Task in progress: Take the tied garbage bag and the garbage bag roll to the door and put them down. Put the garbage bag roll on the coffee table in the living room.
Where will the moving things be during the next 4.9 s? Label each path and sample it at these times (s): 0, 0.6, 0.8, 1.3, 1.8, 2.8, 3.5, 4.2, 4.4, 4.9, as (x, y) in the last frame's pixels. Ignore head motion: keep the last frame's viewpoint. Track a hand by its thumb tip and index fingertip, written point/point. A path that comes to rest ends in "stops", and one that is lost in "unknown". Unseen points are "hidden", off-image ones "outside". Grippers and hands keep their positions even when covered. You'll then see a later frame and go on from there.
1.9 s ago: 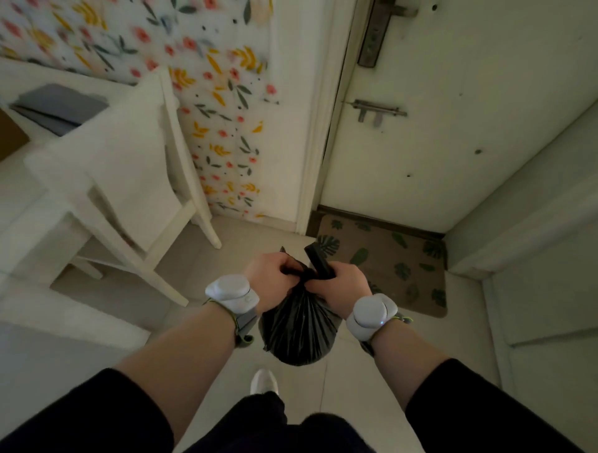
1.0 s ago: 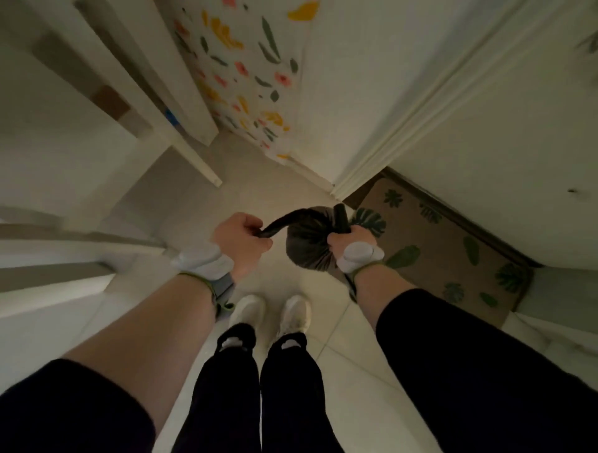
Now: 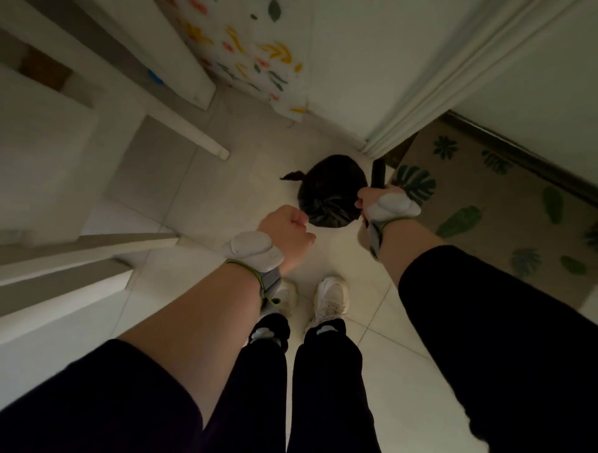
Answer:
black garbage bag roll: (378, 176) outside outside hidden hidden hidden hidden hidden hidden hidden
left hand: (312, 231)/(306, 217) outside/(550, 439) outside unknown
right hand: (361, 196)/(366, 196) outside outside unknown

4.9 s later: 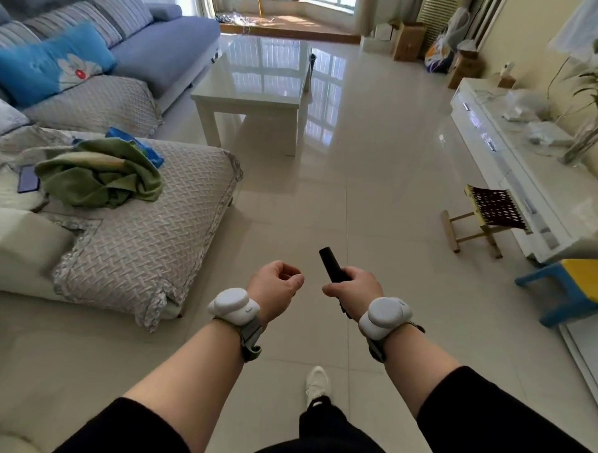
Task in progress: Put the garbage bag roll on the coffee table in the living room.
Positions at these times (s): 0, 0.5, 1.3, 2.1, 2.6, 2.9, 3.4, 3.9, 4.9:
black garbage bag roll: (334, 268) (326, 157) (331, 78) (340, 37) (350, 23) (350, 16) (348, 6) (348, 0) outside
left hand: (300, 275)/(301, 276) (303, 162)/(303, 164) (316, 77)/(316, 78) (325, 35)/(325, 37) (339, 21)/(338, 23) (340, 15)/(339, 17) (338, 4)/(338, 4) outside outside/(326, 1)
right hand: (325, 291)/(326, 277) (322, 172)/(322, 166) (327, 86)/(328, 85) (337, 43)/(338, 43) (348, 28)/(348, 28) (348, 21)/(348, 22) (345, 10)/(346, 11) (347, 4)/(347, 5) outside/(335, 1)

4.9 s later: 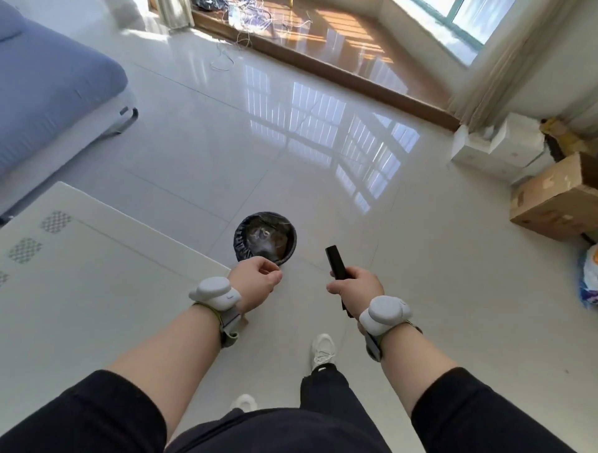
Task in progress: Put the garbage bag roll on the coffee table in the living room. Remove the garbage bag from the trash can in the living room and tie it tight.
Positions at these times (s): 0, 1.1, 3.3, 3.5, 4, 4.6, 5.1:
black garbage bag roll: (337, 266) (220, 231) (198, 284) stops
black garbage bag with scraps: (265, 238) (265, 238) (262, 240) (263, 235) (266, 232) (262, 211) (255, 220)
left hand: (280, 271)/(280, 271) (212, 218)/(219, 234) (234, 263)/(238, 267) (243, 243)/(246, 250) (259, 226)/(261, 231) (265, 209)/(259, 205) (269, 215)/(252, 210)
right hand: (328, 287)/(328, 273) (230, 239)/(221, 231) (285, 220)/(278, 221) (289, 223)/(284, 227) (295, 231)/(293, 231) (271, 208)/(271, 206) (269, 213)/(266, 212)

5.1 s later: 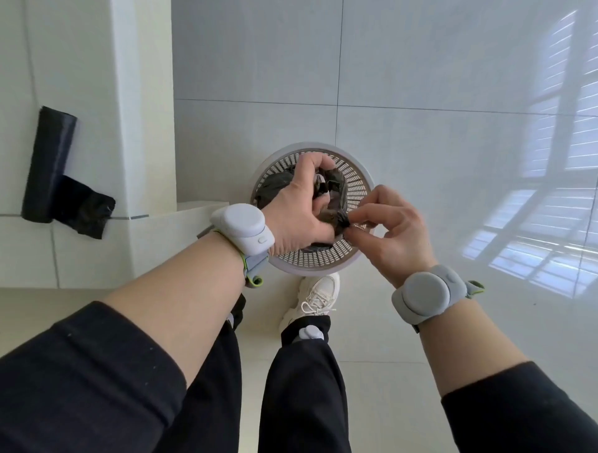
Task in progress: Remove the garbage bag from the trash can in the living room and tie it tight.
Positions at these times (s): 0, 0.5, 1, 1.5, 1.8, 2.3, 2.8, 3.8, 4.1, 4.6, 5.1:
black garbage bag with scraps: (313, 196) (291, 189) (292, 190) (315, 200) (309, 199) (314, 204) (306, 207) (322, 222) (411, 231) (518, 233) (427, 222)
left hand: (342, 228)/(338, 173) (340, 202)/(342, 173) (339, 187)/(339, 173) (321, 187)/(333, 201) (310, 221)/(326, 224) (308, 203)/(309, 195) (252, 226)/(253, 238) (274, 198)/(287, 211) (362, 209)/(374, 223) (452, 258)/(454, 260) (399, 253)/(413, 253)
right hand: (345, 229)/(343, 223) (344, 210)/(338, 198) (334, 199)/(336, 200) (350, 223)/(358, 220) (336, 199)/(326, 205) (334, 201)/(330, 195) (372, 209)/(362, 200) (360, 221)/(365, 238) (493, 233)/(493, 257) (556, 236)/(551, 243) (473, 238)/(472, 234)

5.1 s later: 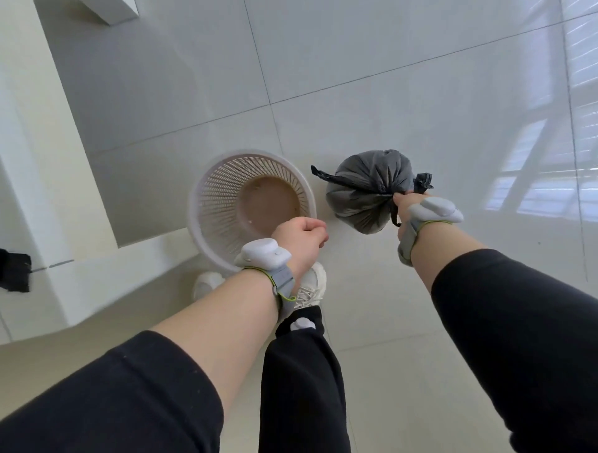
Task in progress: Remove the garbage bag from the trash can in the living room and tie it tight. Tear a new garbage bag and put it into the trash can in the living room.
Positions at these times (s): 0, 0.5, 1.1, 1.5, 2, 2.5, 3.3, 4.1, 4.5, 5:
black garbage bag roll: (11, 269) (11, 269) (11, 269) outside outside hidden hidden hidden hidden hidden
black garbage bag with scraps: (370, 191) (358, 187) (367, 192) stops
left hand: (321, 232)/(329, 228) (297, 233)/(303, 229) (51, 234)/(56, 213) outside outside unknown
right hand: (411, 195)/(416, 190) (371, 198)/(376, 203) (173, 233)/(167, 215) (45, 277)/(30, 260) outside unknown

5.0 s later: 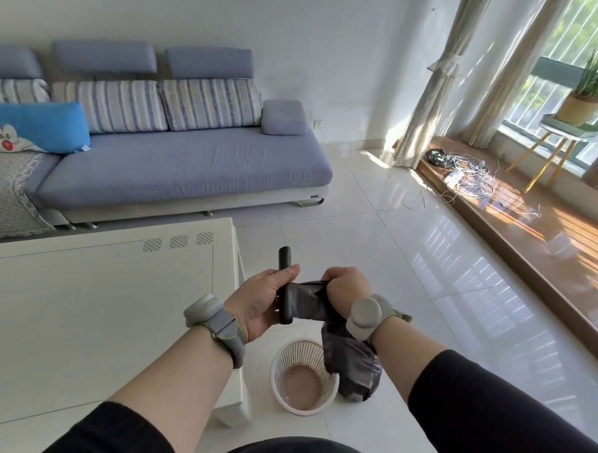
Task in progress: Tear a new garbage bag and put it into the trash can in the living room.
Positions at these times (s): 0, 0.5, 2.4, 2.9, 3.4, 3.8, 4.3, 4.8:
black garbage bag roll: (285, 285) (311, 300) (206, 354) (192, 337) hidden hidden hidden hidden
new black garbage bag: (338, 332) (356, 366) (261, 334) (264, 315) (278, 307) (304, 281) (316, 288) (318, 291)
left hand: (301, 266)/(292, 278) (322, 279)/(318, 295) (201, 355)/(205, 360) (247, 353)/(253, 345) (265, 274)/(273, 281) (298, 264)/(298, 270) (318, 244)/(321, 260) (318, 258)/(319, 266)
right hand: (336, 289)/(319, 287) (352, 292)/(340, 298) (267, 330)/(267, 325) (271, 311)/(272, 310) (281, 304)/(282, 315) (315, 271)/(311, 277) (330, 263)/(329, 265) (335, 260)/(338, 267)

